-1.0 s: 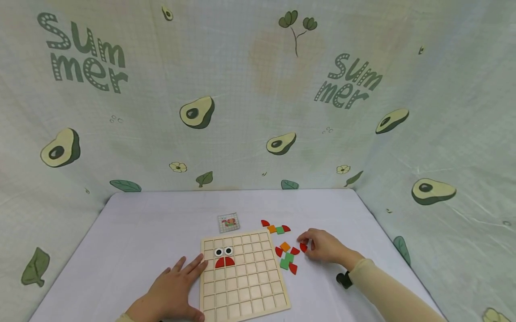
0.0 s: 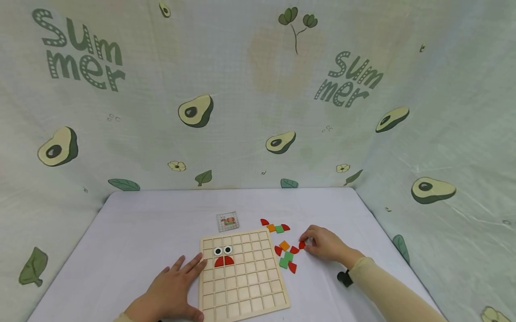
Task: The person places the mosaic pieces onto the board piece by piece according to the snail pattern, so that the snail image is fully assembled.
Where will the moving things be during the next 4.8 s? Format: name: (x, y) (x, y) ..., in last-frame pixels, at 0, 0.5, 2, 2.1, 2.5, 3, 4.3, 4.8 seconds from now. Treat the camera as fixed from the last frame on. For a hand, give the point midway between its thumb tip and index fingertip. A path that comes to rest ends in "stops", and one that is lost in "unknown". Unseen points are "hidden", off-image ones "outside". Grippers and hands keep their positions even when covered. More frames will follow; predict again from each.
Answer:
red quarter-circle tile: (302, 245) (302, 245) (301, 245) (301, 245) (300, 244) (301, 242) (268, 244) (244, 255)
right hand: (304, 249) (303, 248) (304, 248) (303, 248) (303, 249) (303, 246) (268, 249) (244, 259)

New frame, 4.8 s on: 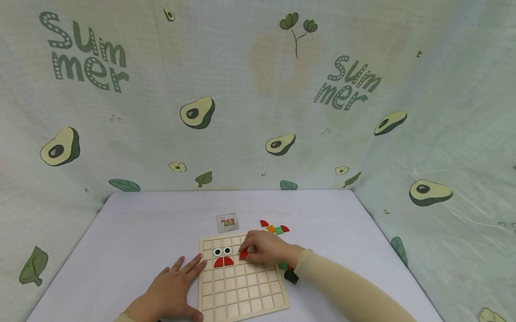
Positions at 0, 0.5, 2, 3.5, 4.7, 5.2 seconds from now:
orange square tile: (271, 229) (271, 229) (272, 230) (272, 231) (262, 245) (252, 255)
right hand: (243, 259) (238, 262) (267, 238) (274, 235) (262, 247) (253, 258)

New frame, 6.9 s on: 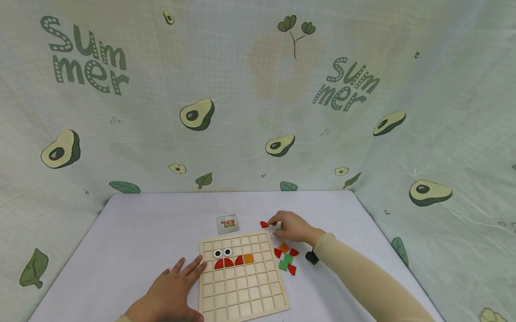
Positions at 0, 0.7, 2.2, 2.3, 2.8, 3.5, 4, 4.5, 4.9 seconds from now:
red quarter-circle tile: (264, 224) (263, 224) (271, 239) (270, 242) (263, 251) (258, 257) stops
right hand: (271, 233) (264, 227) (270, 244) (268, 246) (262, 255) (259, 261) stops

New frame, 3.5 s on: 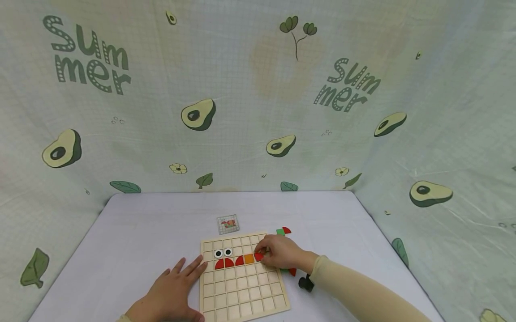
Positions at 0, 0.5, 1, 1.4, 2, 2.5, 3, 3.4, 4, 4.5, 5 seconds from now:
right hand: (260, 261) (260, 262) (260, 260) (260, 260) (282, 237) (283, 234) (283, 236) (283, 237) (283, 238) (285, 239) (275, 241)

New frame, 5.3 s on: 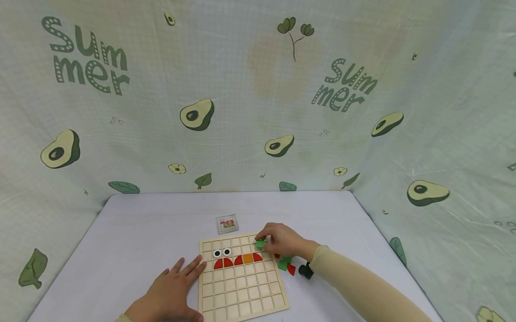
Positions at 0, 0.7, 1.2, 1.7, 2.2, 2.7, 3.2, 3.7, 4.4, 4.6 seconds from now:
green square tile: (260, 244) (233, 268) (230, 272) stops
right hand: (261, 247) (233, 273) (229, 276) (228, 277) (232, 274) (264, 254) (288, 252) (293, 254) stops

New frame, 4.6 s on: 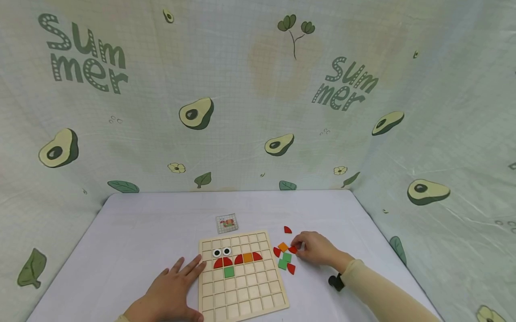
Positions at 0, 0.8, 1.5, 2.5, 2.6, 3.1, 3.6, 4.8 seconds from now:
red quarter-circle tile: (293, 250) (294, 248) (294, 247) (293, 245) (292, 244) (271, 247) (256, 256) (240, 269)
right hand: (295, 254) (295, 253) (295, 252) (294, 250) (292, 249) (272, 252) (258, 260) (240, 274)

